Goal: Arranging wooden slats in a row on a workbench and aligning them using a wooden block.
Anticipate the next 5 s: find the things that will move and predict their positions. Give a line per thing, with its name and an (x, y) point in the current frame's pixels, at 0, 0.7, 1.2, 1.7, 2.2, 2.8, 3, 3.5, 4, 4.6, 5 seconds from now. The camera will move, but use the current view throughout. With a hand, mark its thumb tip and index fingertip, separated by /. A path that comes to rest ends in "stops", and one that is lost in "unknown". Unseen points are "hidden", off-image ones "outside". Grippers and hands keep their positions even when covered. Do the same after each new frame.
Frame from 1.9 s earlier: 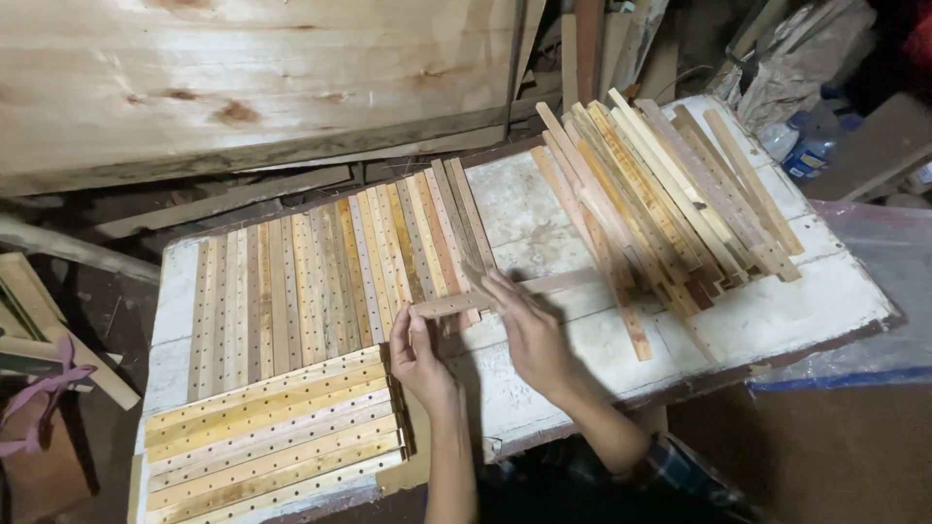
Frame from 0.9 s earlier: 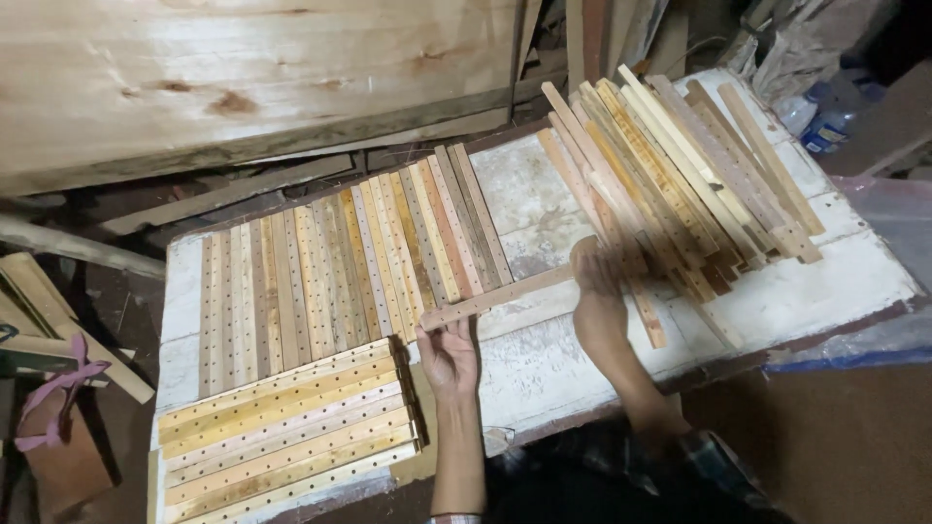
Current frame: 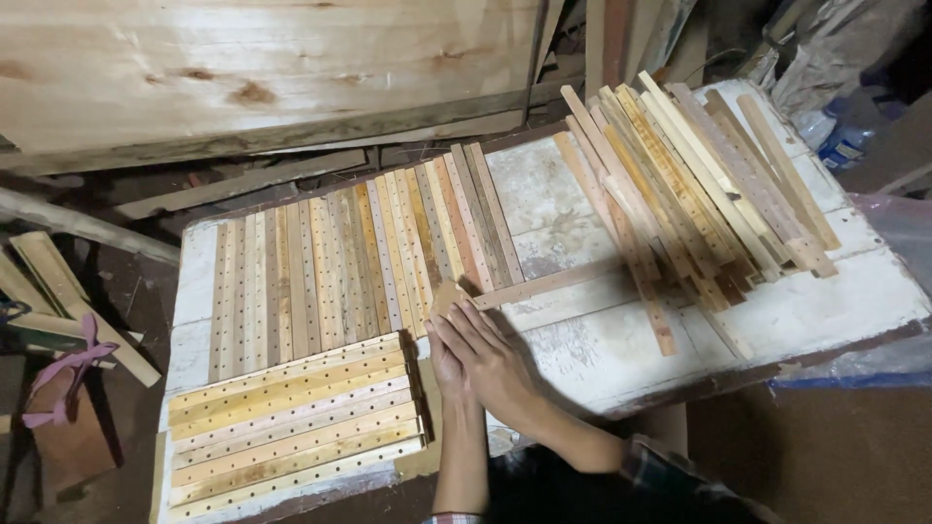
folded tan sandpaper: (451, 301) (458, 304) (475, 294) (605, 262) (577, 268) (570, 266) (444, 302) (543, 272) (601, 255) (602, 258) (550, 273)
left hand: (435, 321)/(448, 314) (433, 320)/(448, 305) (436, 319)/(443, 305) (428, 324)/(435, 310) (429, 323)/(436, 311) (430, 321)/(438, 308) (445, 320)/(446, 313) (428, 325)/(437, 310) (427, 323)/(436, 308) (435, 314)/(430, 301) (449, 321)/(432, 315)
right hand: (505, 336)/(476, 311) (537, 323)/(513, 295) (486, 340)/(465, 317) (608, 293)/(598, 264) (586, 304)/(566, 275) (577, 306)/(561, 278) (518, 329)/(486, 302) (549, 314)/(524, 286) (602, 288)/(592, 260) (605, 276)/(599, 256) (564, 304)/(547, 282)

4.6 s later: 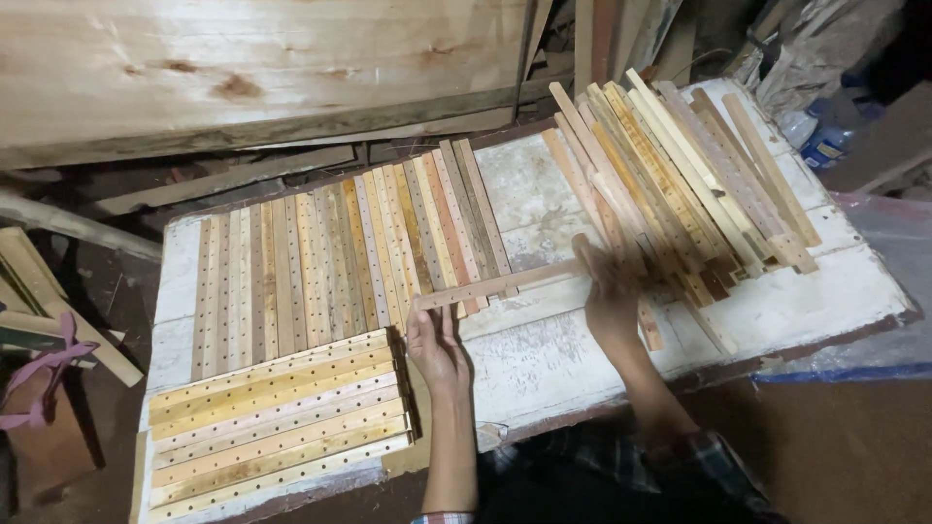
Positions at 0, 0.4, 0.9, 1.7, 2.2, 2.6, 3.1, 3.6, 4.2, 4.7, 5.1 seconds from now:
folded tan sandpaper: (587, 255) (535, 270) (433, 298) (522, 273) (456, 293) (522, 273) (587, 255) (525, 272) (589, 260) (548, 262) (529, 271)
right hand: (589, 273)/(583, 252) (549, 301)/(532, 279) (450, 334)/(423, 317) (543, 307)/(520, 282) (475, 330)/(452, 315) (537, 308)/(512, 281) (594, 286)/(584, 262) (532, 301)/(512, 280) (593, 291)/(580, 264) (559, 298)/(540, 272) (547, 305)/(524, 279)

